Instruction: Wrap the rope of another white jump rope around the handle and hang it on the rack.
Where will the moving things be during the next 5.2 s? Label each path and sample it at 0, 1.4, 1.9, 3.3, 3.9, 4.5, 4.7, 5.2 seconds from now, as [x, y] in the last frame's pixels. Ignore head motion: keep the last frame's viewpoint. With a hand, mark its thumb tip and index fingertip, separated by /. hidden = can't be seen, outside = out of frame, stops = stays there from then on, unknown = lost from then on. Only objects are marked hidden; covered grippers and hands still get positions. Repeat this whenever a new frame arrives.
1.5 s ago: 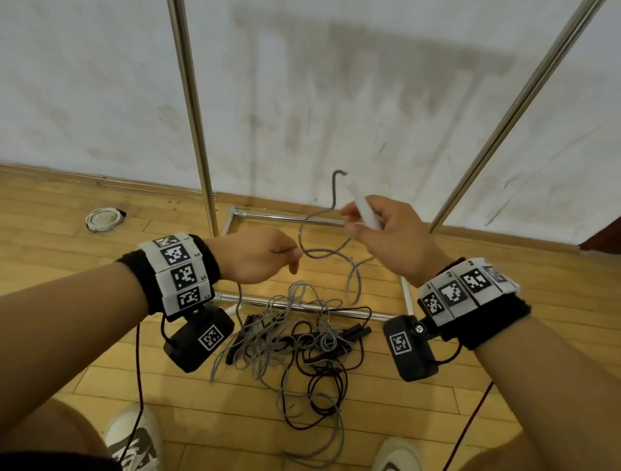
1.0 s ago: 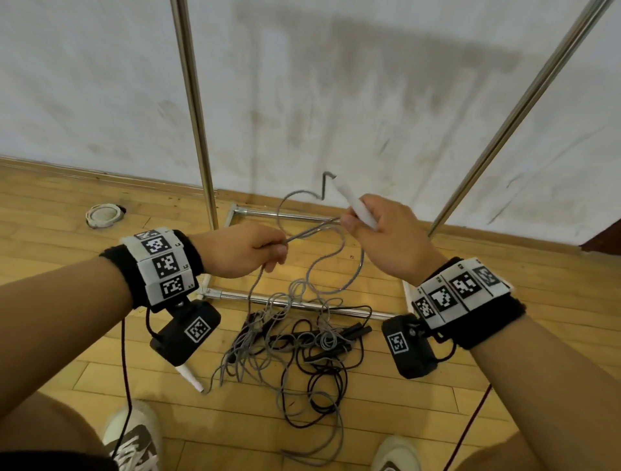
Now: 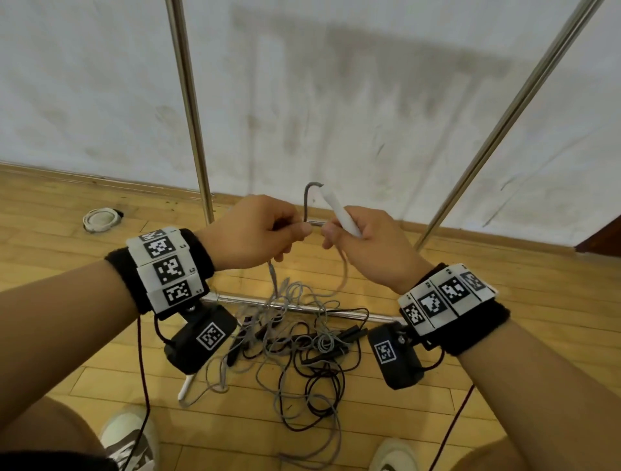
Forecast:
white-handled jump rope with grey cord: [340, 211] [331, 203] [387, 179] [378, 184] [321, 223] [377, 183] [395, 183] [320, 219]
left hand: [310, 223]/[298, 240] [299, 224]/[297, 239] [254, 250]/[246, 267] [262, 267]/[253, 276] [298, 244]/[292, 260] [254, 238]/[253, 243] [251, 236]/[244, 246] [300, 223]/[296, 246]
right hand: [324, 223]/[326, 237] [320, 218]/[326, 229] [372, 192]/[380, 209] [371, 200]/[377, 213] [316, 241]/[313, 234] [367, 196]/[382, 213] [384, 198]/[399, 216] [310, 234]/[305, 231]

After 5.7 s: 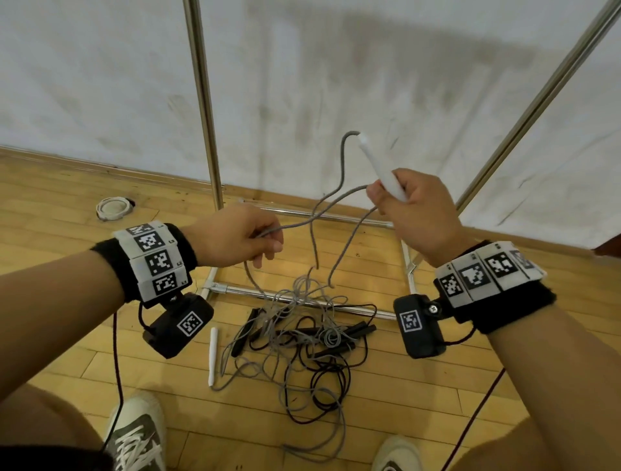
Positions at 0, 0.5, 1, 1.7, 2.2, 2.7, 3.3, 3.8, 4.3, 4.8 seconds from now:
white-handled jump rope with grey cord: [382, 171] [391, 176] [332, 210] [425, 151] [330, 212] [396, 158] [322, 217] [388, 155] [337, 210] [332, 202]
left hand: [281, 243]/[280, 245] [280, 239]/[281, 258] [303, 220]/[302, 238] [263, 256]/[257, 265] [310, 208]/[306, 232] [257, 252]/[253, 269] [302, 217]/[299, 240] [265, 267]/[260, 285] [297, 230]/[290, 254] [290, 253]/[277, 268]
right hand: [369, 182]/[374, 198] [385, 202]/[377, 189] [320, 229]/[321, 231] [406, 167]/[404, 175] [318, 228]/[314, 223] [378, 171]/[381, 183] [311, 232]/[315, 241] [368, 168]/[373, 185] [327, 226]/[326, 212] [316, 214]/[326, 222]

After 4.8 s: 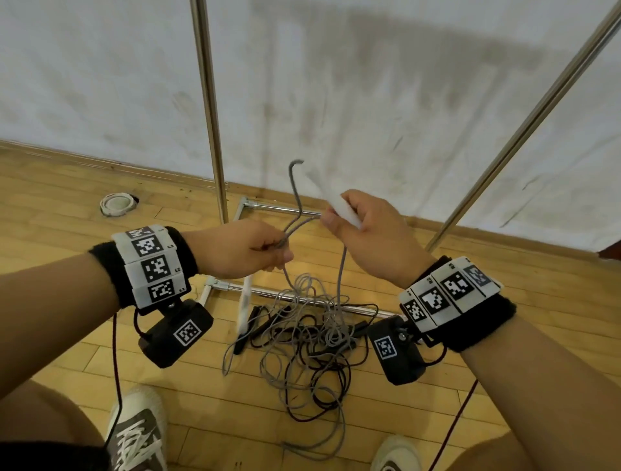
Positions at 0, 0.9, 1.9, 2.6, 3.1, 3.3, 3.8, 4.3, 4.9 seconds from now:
white-handled jump rope with grey cord: [336, 200] [316, 238] [310, 244] [331, 186] [323, 177] [299, 164] [288, 165] [322, 182] [317, 182]
left hand: [293, 251]/[279, 265] [300, 212]/[294, 221] [322, 211]/[314, 206] [315, 217]/[311, 231] [306, 205]/[302, 219] [285, 190]/[284, 204] [274, 187]/[272, 204] [306, 216]/[311, 229] [308, 202]/[300, 227]
right hand: [320, 212]/[330, 220] [332, 221]/[328, 220] [306, 240]/[305, 231] [356, 205]/[370, 207] [350, 202]/[349, 213] [369, 185]/[345, 200] [342, 215]/[331, 204] [309, 230]/[313, 226] [304, 234]/[303, 240]

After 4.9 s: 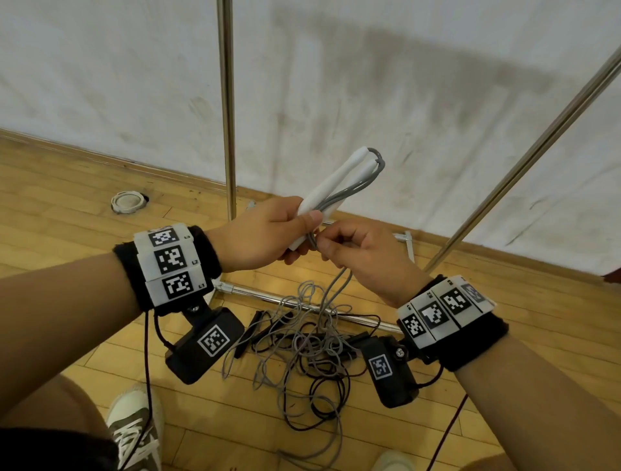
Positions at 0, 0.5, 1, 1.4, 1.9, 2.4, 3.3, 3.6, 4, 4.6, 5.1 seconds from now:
white-handled jump rope with grey cord: [333, 192] [346, 220] [336, 308] [320, 285] [321, 237] [326, 229] [347, 271] [342, 309] [334, 317] [317, 237] [331, 231]
left hand: [323, 211]/[312, 236] [328, 240]/[317, 256] [315, 311]/[292, 312] [306, 291]/[297, 297] [299, 250]/[294, 257] [311, 240]/[296, 253] [322, 281]/[311, 298] [316, 312]/[296, 321] [311, 319]/[292, 322] [303, 250]/[286, 261] [314, 249]/[305, 261]
right hand: [316, 242]/[315, 248] [326, 267]/[327, 276] [324, 288]/[334, 295] [306, 259]/[327, 276] [305, 266]/[306, 271] [325, 273]/[308, 265] [325, 290]/[324, 304] [332, 296]/[331, 297] [316, 284]/[339, 292] [307, 248]/[313, 264] [325, 260]/[324, 273]

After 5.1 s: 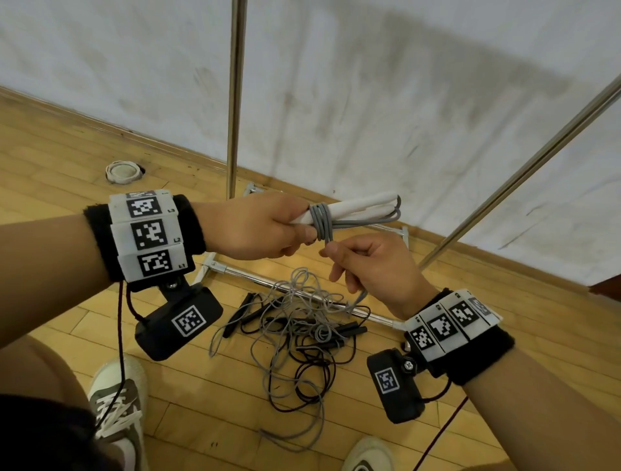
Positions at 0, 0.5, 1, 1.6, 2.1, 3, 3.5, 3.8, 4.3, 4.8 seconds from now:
white-handled jump rope with grey cord: [335, 214] [342, 259] [325, 309] [313, 248] [326, 213] [329, 195] [345, 255] [333, 303] [318, 266] [325, 227]
left hand: [316, 231]/[306, 243] [312, 268]/[304, 279] [302, 314]/[280, 316] [301, 256]/[287, 257] [307, 226]/[291, 232] [307, 213]/[294, 225] [319, 263]/[301, 270] [309, 304]/[289, 308] [301, 270]/[284, 273] [305, 235]/[290, 241]
right hand: [326, 243]/[324, 257] [320, 280]/[312, 280] [319, 284]/[347, 290] [319, 247]/[324, 263] [331, 247]/[314, 246] [339, 259]/[322, 256] [340, 269]/[325, 297] [333, 275]/[356, 287] [336, 248]/[342, 266] [334, 252]/[328, 262]

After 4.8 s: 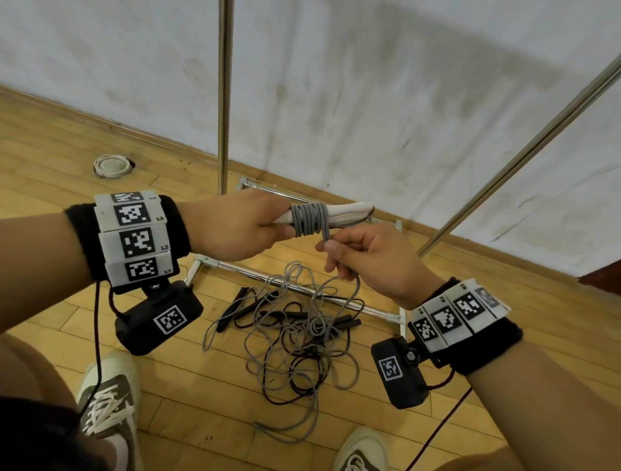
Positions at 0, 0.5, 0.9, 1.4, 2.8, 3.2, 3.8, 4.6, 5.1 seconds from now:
white-handled jump rope with grey cord: [315, 218] [322, 234] [320, 267] [306, 283] [318, 233] [323, 274] [304, 256] [313, 230] [318, 274]
left hand: [294, 226]/[280, 232] [296, 243]/[281, 253] [295, 273]/[269, 281] [286, 286]/[267, 288] [294, 245]/[280, 250] [293, 276]/[274, 282] [280, 261]/[264, 263] [284, 242]/[269, 247] [289, 280]/[266, 282]
right hand: [324, 244]/[318, 254] [325, 257]/[311, 255] [331, 263]/[325, 259] [325, 238]/[334, 267] [329, 252]/[319, 268] [336, 276]/[329, 269] [338, 220]/[340, 253] [327, 253]/[317, 262] [342, 271]/[355, 278]

